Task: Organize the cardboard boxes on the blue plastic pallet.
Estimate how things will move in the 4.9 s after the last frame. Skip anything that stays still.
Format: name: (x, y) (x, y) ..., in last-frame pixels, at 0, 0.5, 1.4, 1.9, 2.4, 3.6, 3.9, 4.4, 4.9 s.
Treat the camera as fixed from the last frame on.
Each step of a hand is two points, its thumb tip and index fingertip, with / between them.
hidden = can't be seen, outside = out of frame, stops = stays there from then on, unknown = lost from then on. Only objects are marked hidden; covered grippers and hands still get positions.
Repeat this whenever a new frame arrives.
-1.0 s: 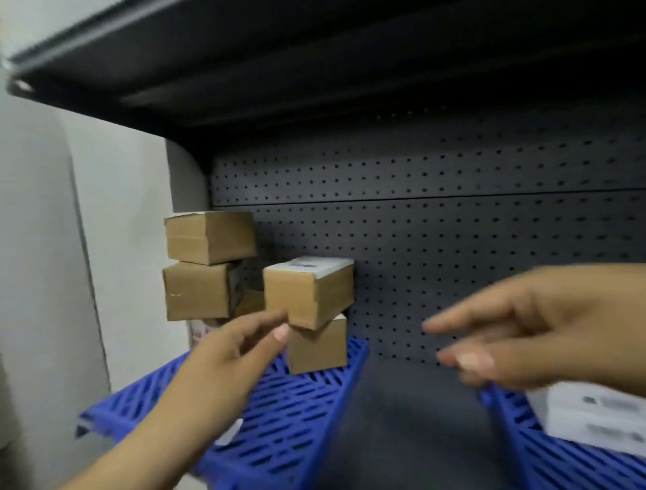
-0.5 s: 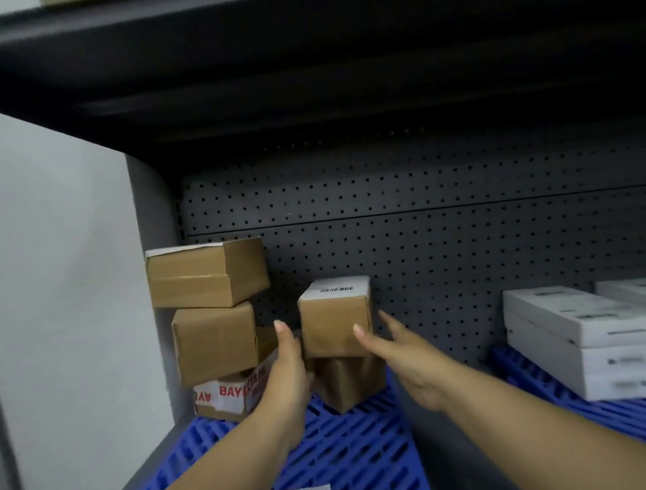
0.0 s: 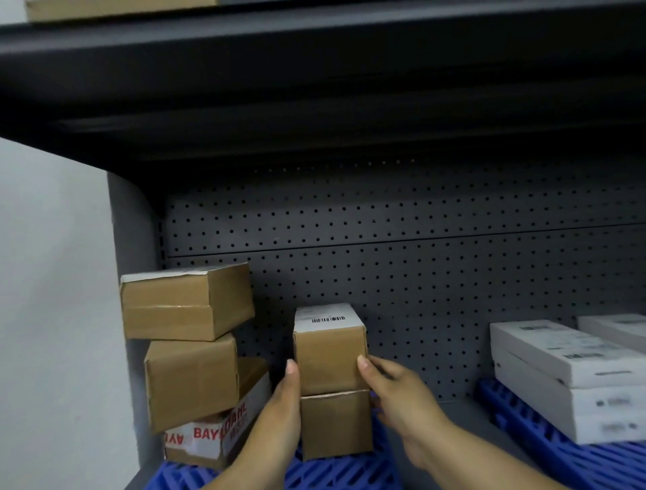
brown cardboard box with white barcode label: (330, 351) (333, 349) (340, 342) stops
plain brown cardboard box: (336, 422) (340, 419) (322, 413) stops
taped brown cardboard box with white top: (188, 301) (188, 301) (188, 301) (186, 304) (177, 305) (211, 299) (232, 298) (246, 297) (249, 296)
taped brown cardboard box: (192, 381) (192, 381) (192, 381) (193, 380) (200, 382) (220, 367) (244, 366) (257, 359) (261, 360)
cardboard box with red-lettered white tape: (215, 429) (215, 429) (215, 429) (215, 429) (215, 429) (179, 431) (206, 433) (228, 419) (230, 421)
left hand: (293, 346)/(296, 355) (307, 364)/(312, 363) (312, 362)/(318, 371) (104, 325)/(127, 311) (120, 336)/(138, 303) (149, 353)/(185, 342) (184, 381)/(205, 361) (202, 367)/(210, 349) (209, 371)/(215, 350)
right hand: (357, 353)/(356, 350) (359, 365)/(364, 354) (350, 303)/(358, 267) (228, 255)/(243, 275) (201, 274)/(221, 281) (195, 368)/(229, 340) (216, 404)/(241, 371) (251, 375)/(272, 359) (253, 374)/(278, 361)

